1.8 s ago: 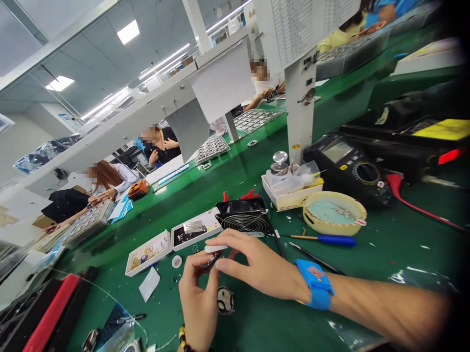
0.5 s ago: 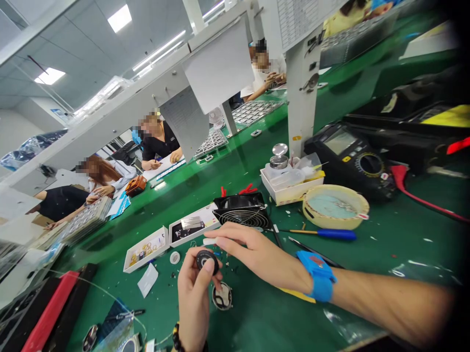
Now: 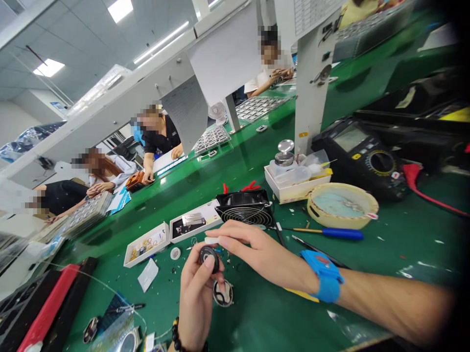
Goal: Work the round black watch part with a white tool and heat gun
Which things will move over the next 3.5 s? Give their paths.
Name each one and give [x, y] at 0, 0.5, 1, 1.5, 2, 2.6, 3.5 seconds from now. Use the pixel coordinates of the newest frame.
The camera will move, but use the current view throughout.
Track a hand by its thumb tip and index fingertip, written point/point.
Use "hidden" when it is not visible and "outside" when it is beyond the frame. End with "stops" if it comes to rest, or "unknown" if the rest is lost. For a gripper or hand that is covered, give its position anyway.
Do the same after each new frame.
round black watch part: [209, 259] [206, 266] [204, 270] stops
small white tool: [212, 240] [211, 243] [213, 250] [209, 265] [207, 261] [206, 263] [208, 266]
left hand: [211, 254]/[215, 246] [204, 253]/[212, 255] [204, 252]/[209, 266] [207, 251]/[209, 257] stops
right hand: [220, 238]/[205, 236] [218, 242]/[204, 242] [215, 255]/[203, 245] [221, 268]/[198, 261] stops

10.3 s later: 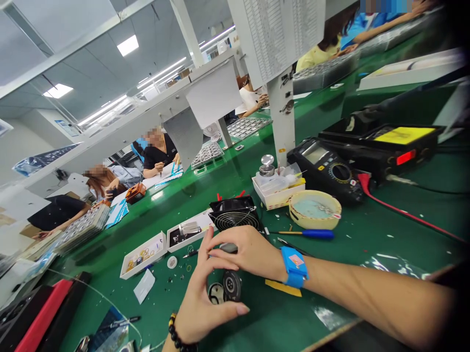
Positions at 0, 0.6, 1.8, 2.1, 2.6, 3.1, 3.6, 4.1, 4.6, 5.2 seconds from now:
round black watch part: [232, 286] [238, 289] [225, 293] [220, 286] [200, 254] [210, 257] [214, 260] [207, 254] [203, 253] [203, 254]
small white tool: [228, 248] [229, 254] [222, 258] [226, 247] [228, 249] [228, 252] [226, 252] [219, 232] [211, 241] [208, 242]
left hand: [246, 306]/[235, 271] [252, 314]/[241, 274] [247, 339]/[232, 267] [241, 320]/[226, 271] [206, 259]/[201, 237] [212, 262]/[212, 244] [214, 263]/[217, 246] [218, 261]/[209, 241] [213, 259]/[205, 240] [211, 258]/[204, 240]
right hand: [213, 251]/[205, 251] [215, 257]/[210, 254] [210, 266]/[208, 257] [213, 246]/[211, 246] [216, 248]/[212, 250] [218, 249]/[215, 250] [217, 250]/[216, 251] [214, 232]/[208, 226] [211, 243]/[199, 241] [212, 244]/[199, 242]

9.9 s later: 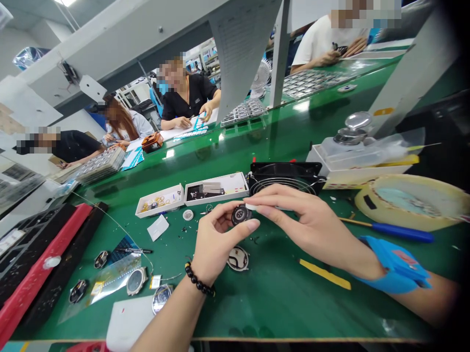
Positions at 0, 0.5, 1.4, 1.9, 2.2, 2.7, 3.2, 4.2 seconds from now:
small white tool: [251, 206] [251, 206] [268, 192] [258, 206] [261, 207] [256, 209] [254, 208] [258, 211]
left hand: [258, 221]/[248, 203] [259, 222]/[249, 203] [251, 218]/[235, 191] [255, 219]/[241, 196] [257, 220]/[242, 195] [256, 220]/[240, 195] [258, 222]/[242, 197] [262, 223]/[245, 199]
right hand: [260, 208]/[245, 206] [259, 208]/[243, 204] [267, 195]/[255, 179] [259, 205]/[249, 202] [260, 205]/[255, 205] [256, 209]/[252, 208] [254, 207]/[253, 209] [255, 211]/[253, 212]

